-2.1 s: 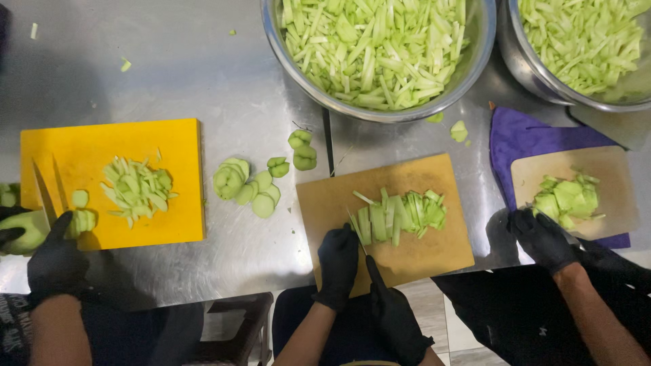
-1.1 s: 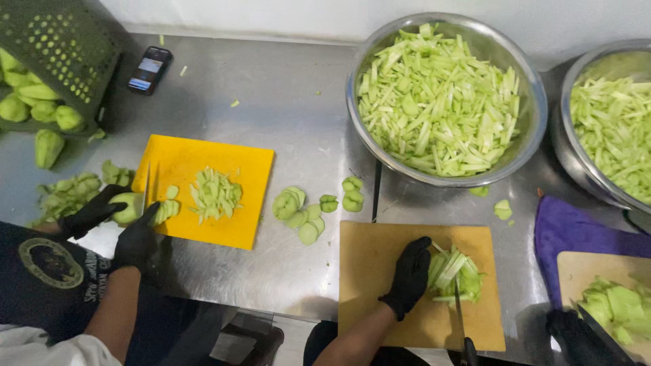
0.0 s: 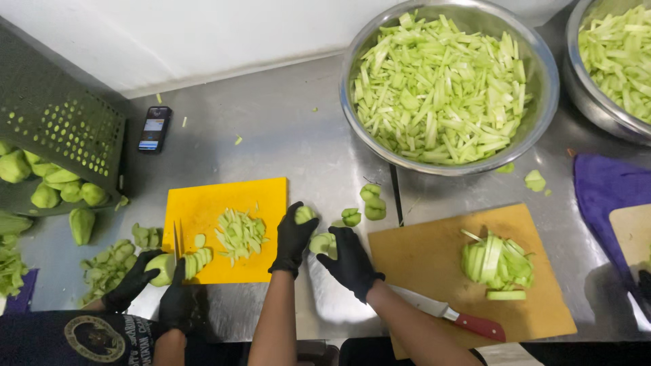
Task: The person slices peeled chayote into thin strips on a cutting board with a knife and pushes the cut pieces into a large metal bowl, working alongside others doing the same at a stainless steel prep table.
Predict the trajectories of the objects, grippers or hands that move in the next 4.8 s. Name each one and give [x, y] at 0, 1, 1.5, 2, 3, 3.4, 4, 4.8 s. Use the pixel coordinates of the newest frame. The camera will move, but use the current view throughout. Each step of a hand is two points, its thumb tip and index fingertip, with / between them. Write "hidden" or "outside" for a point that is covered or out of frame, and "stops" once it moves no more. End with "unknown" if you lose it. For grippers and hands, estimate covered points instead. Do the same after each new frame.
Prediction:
stack of chayote slices: [304, 215] [527, 242] [576, 234] [578, 235] hidden hidden hidden hidden
bunch of round chayote slices: [323, 245] [339, 243] [339, 243] [339, 240] [333, 245] [328, 252] [339, 261] [323, 308]
left hand: [318, 221]/[302, 204] [394, 258]/[410, 246] [332, 268]/[312, 239] [328, 252]/[326, 220] [327, 248]/[331, 229] [325, 262]/[321, 244] [331, 258]/[334, 246] [322, 301]/[325, 283]
right hand: [320, 256]/[331, 228] [516, 256]/[529, 226] [584, 229]/[584, 226] [341, 263]/[356, 234] [344, 265]/[348, 227] [341, 257]/[341, 239] [347, 257]/[337, 240] [335, 229]/[322, 219]

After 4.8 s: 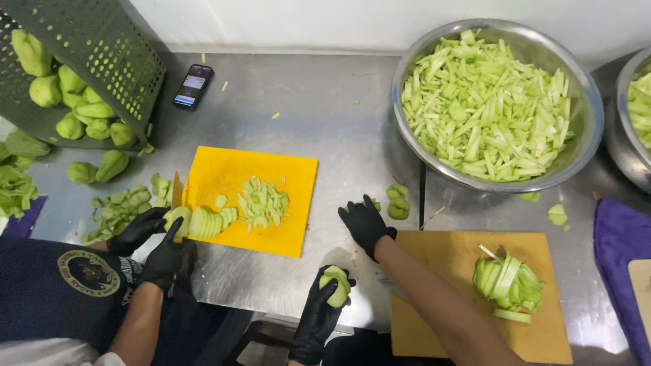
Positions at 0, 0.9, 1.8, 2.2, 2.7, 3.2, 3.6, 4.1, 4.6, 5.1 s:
red-handled knife: [487, 324] [487, 324] [487, 324] [487, 324] [482, 332] [501, 342] [495, 340] [491, 349] [498, 359] [493, 364]
bunch of round chayote slices: [335, 286] [436, 284] [456, 275] [451, 278] [421, 302] [479, 314] [476, 315] [465, 311] [461, 311] [458, 313]
left hand: [331, 282]/[335, 267] [411, 268]/[424, 260] [427, 285]/[436, 248] [443, 291]/[436, 264] [407, 306]/[399, 281] [460, 320]/[448, 296] [459, 311]/[447, 301] [455, 311]/[445, 303] [452, 313]/[444, 304] [447, 311]/[440, 306]
right hand: [352, 219]/[341, 207] [426, 306]/[436, 258] [439, 280]/[446, 256] [457, 285]/[454, 274] outside outside outside outside outside/[494, 349] outside

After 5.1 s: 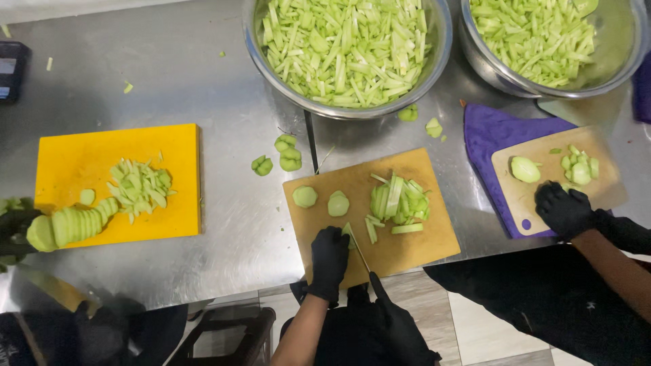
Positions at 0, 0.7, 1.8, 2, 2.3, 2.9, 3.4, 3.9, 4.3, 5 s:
red-handled knife: [367, 267] [361, 261] [370, 268] [371, 261] [374, 251] [365, 255] [362, 251] [354, 250] [348, 245] [346, 249]
bunch of round chayote slices: [349, 235] [347, 236] [369, 226] stops
small stack of chayote rounds: [338, 203] [338, 203] [340, 199] [340, 201] [334, 226] [339, 226] [339, 226] [337, 226] [335, 229] [340, 229]
left hand: [347, 237]/[340, 234] [345, 237]/[343, 237] [337, 209]/[335, 184] [337, 204]/[341, 185] [328, 249]/[339, 222] [338, 232]/[330, 217] [338, 232]/[331, 217] [334, 231]/[328, 224] stops
right hand: [376, 313]/[377, 276] [372, 297]/[373, 266] [385, 306]/[383, 276] [384, 299]/[382, 269] [380, 283]/[384, 253] [376, 290]/[375, 256] [373, 283]/[372, 251] [365, 282]/[364, 248] [357, 275]/[355, 243] [355, 281]/[356, 250]

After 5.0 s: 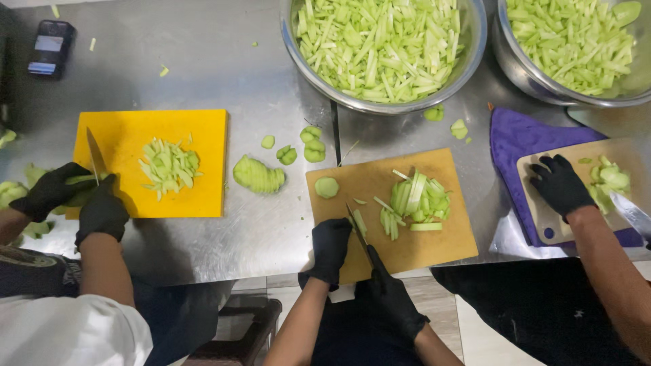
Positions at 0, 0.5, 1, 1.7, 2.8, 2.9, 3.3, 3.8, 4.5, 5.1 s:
red-handled knife: [364, 244] [385, 248] [395, 236] [378, 236] [361, 239] [359, 239] [371, 249] [403, 236] [354, 218] [323, 190]
small stack of chayote rounds: [327, 187] [325, 180] [356, 215] [353, 215] [356, 208] [356, 208] [363, 207] hidden hidden hidden
left hand: [349, 225]/[347, 223] [345, 202]/[340, 179] [355, 231]/[356, 203] [348, 221]/[340, 210] [341, 223]/[337, 215] [344, 223]/[339, 215] [343, 222]/[339, 215] [382, 210]/[376, 200] [263, 192]/[240, 140] [259, 194]/[256, 150]
right hand: [372, 276]/[374, 246] [393, 281]/[394, 254] [391, 267]/[392, 241] [382, 269]/[381, 241] [369, 269]/[368, 239] [368, 270]/[366, 240] [379, 264]/[372, 241] [410, 271]/[411, 242] [365, 254]/[360, 228] [250, 188]/[266, 154]

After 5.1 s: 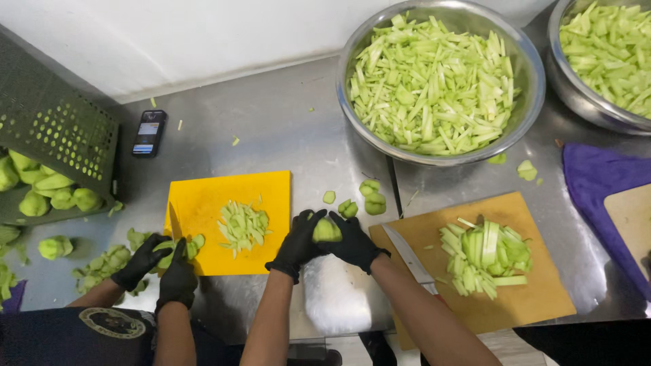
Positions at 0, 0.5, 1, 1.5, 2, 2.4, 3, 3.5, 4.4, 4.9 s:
red-handled knife: [415, 266] [415, 266] [415, 266] [415, 266] [415, 266] [465, 276] [489, 299] [476, 310] [465, 291] [476, 298]
row of sliced chayote: [327, 230] [360, 262] [455, 274] [482, 282] [406, 303] [387, 307] [424, 287] [425, 281] stops
half stack of chayote slices: hidden hidden hidden hidden [568, 237] [598, 244] stops
left hand: [329, 252]/[325, 210] [369, 291]/[359, 241] [471, 309]/[469, 249] [496, 313]/[483, 260] [437, 320]/[410, 276] [416, 318]/[387, 287] [423, 305]/[420, 263] [440, 300]/[415, 260] [368, 217]/[348, 209] [421, 283]/[408, 267]
right hand: [320, 247]/[333, 212] [354, 278]/[353, 245] [459, 290]/[450, 248] [501, 300]/[488, 258] [560, 254]/[562, 212] [460, 308]/[457, 275] [480, 325]/[478, 296] [469, 344]/[464, 304] [566, 240]/[558, 227] [473, 333]/[469, 300]

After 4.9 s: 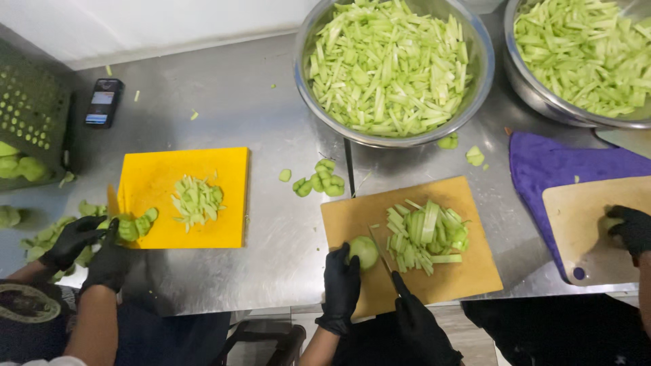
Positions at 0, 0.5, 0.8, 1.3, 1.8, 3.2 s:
red-handled knife: [389, 267] [397, 267] [391, 256] [381, 266] [382, 269] [372, 282]
left hand: [358, 257]/[347, 242] [360, 255]/[347, 240] [360, 257]/[347, 242] [357, 260]/[348, 247] [356, 261]/[348, 251] [354, 264]/[349, 256]
right hand: [402, 304]/[402, 274] [394, 321]/[392, 283] [391, 319]/[389, 280] [396, 323]/[394, 285] [560, 217]/[547, 197] [589, 223]/[575, 206]

